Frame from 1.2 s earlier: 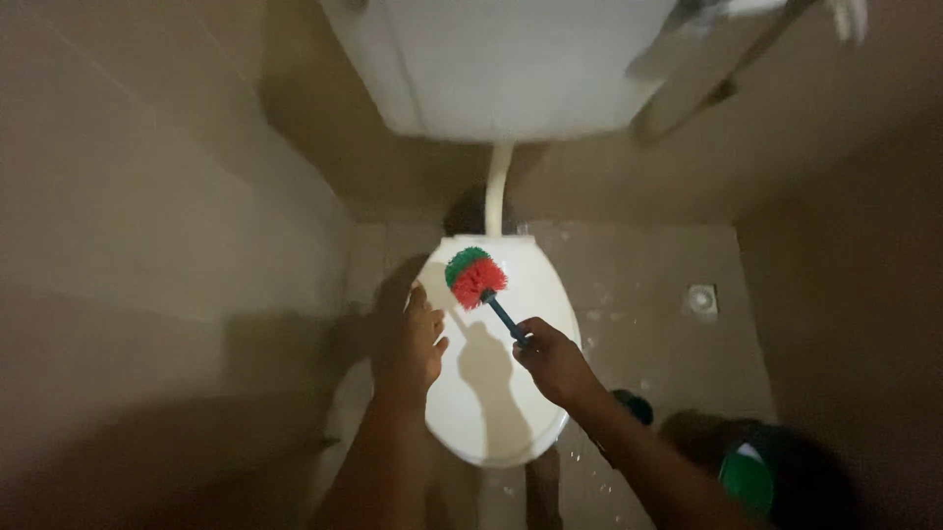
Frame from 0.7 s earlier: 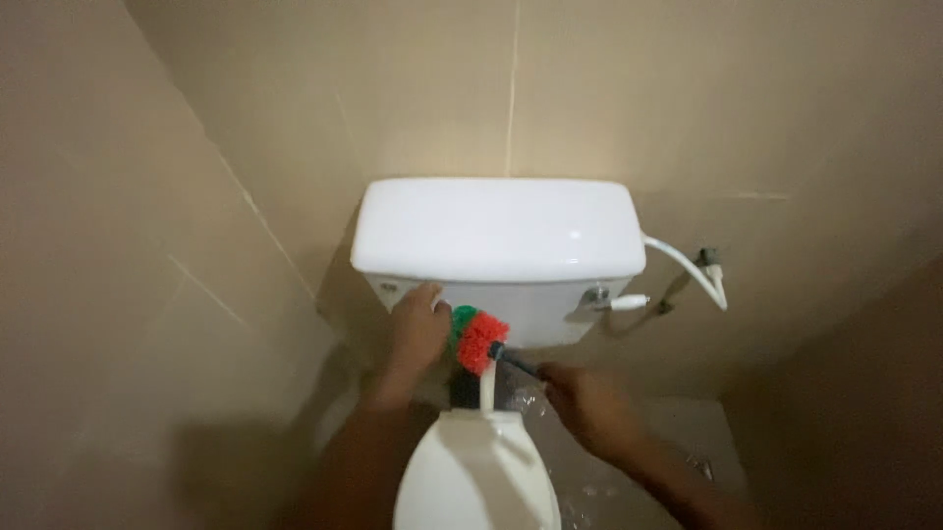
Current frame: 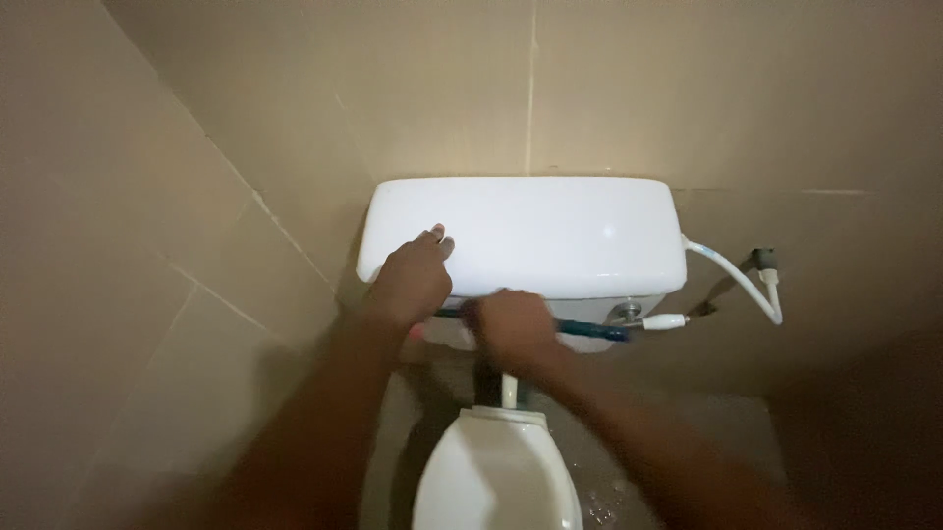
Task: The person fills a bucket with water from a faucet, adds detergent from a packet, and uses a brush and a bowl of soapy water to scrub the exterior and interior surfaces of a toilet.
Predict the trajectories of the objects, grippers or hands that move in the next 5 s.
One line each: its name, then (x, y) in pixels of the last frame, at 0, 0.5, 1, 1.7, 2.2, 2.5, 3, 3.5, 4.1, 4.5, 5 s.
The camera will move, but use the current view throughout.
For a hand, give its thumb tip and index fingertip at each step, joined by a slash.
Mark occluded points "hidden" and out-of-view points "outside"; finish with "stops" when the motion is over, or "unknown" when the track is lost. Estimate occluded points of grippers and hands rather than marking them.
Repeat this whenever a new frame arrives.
red and green toilet brush: (460, 314) (553, 324) (701, 297) (545, 348) (574, 337) (568, 322) (586, 329) (559, 334) (470, 350) (527, 341) (438, 313)
left hand: (437, 278)/(447, 245) (428, 280)/(454, 248) (508, 275)/(532, 229) (561, 267)/(582, 225) (581, 278)/(585, 215) (578, 286)/(612, 224) (577, 289)/(607, 229) (510, 278)/(551, 212) (462, 251)/(514, 204) (438, 249)/(494, 203) (518, 247)/(556, 191)
right hand: (475, 325)/(477, 325) (577, 331)/(573, 327) (722, 313)/(723, 304) (528, 353)/(499, 356) (576, 335)/(547, 327) (557, 329)/(527, 335) (575, 329)/(555, 336) (552, 347)/(530, 354) (476, 355)/(469, 386) (537, 353)/(551, 356) (506, 343)/(521, 348)

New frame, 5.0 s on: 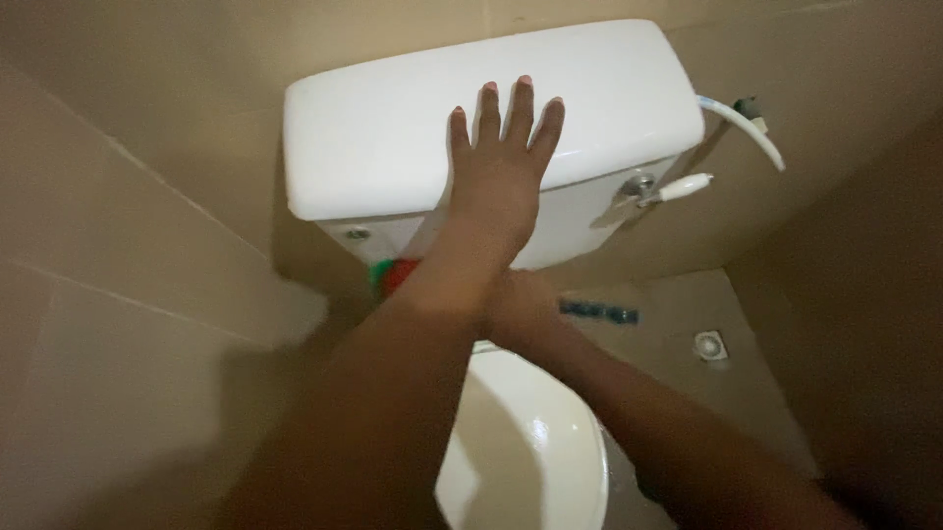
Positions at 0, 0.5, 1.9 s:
red and green toilet brush: (405, 277) (632, 246) (531, 319)
left hand: (499, 179)/(546, 92) (489, 197)/(528, 109) (493, 266)/(530, 187)
right hand: (495, 300)/(512, 303) (646, 276)/(655, 293) (535, 352)/(531, 365)

